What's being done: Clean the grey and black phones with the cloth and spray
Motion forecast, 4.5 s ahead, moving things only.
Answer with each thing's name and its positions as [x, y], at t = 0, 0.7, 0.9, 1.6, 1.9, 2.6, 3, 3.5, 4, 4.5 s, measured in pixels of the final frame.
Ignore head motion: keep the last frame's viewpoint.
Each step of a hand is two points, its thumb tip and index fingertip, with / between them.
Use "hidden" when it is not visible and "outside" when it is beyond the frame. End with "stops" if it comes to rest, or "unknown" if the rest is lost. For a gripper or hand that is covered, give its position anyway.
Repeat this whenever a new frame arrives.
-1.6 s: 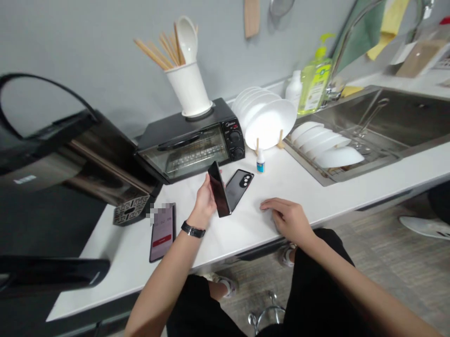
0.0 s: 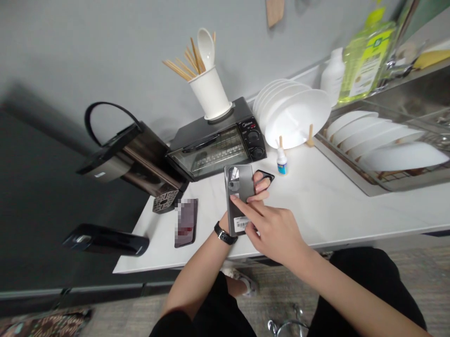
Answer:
grey smartphone with barcode sticker: [240, 198] [235, 201] [234, 206] [231, 205] [232, 207] [233, 205] [233, 206] [236, 206] [232, 201] [239, 189]
small grey cleaning cloth: [272, 202] [260, 182] [246, 176] [245, 178] [243, 180] [243, 178] [243, 179] [243, 177] [245, 170] hidden
left hand: [255, 175]/[254, 182] [244, 180]/[246, 183] [243, 184]/[247, 185] [228, 197]/[230, 187] [229, 201]/[229, 187] [230, 200]/[231, 187] [228, 206]/[229, 188] [222, 202]/[230, 194] [219, 197]/[243, 197] [244, 196]/[245, 187]
right hand: [250, 219]/[233, 197] [248, 183]/[244, 171] [231, 180]/[239, 183] [232, 183]/[242, 187] [230, 183]/[242, 188] [231, 181]/[242, 186] [231, 182]/[242, 187] [232, 178]/[240, 186] [246, 159]/[244, 173] [268, 148]/[254, 159]

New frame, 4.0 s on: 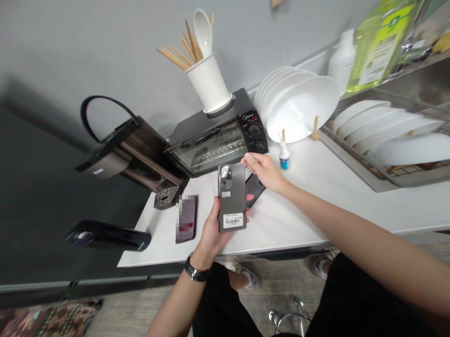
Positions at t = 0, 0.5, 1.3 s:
grey smartphone with barcode sticker: [232, 198] [240, 185] [253, 182]
left hand: [219, 194]/[244, 193] [245, 192]/[246, 182] [256, 187]/[252, 170]
right hand: [247, 154]/[244, 168] [270, 141]/[256, 154] [272, 142]/[256, 154]

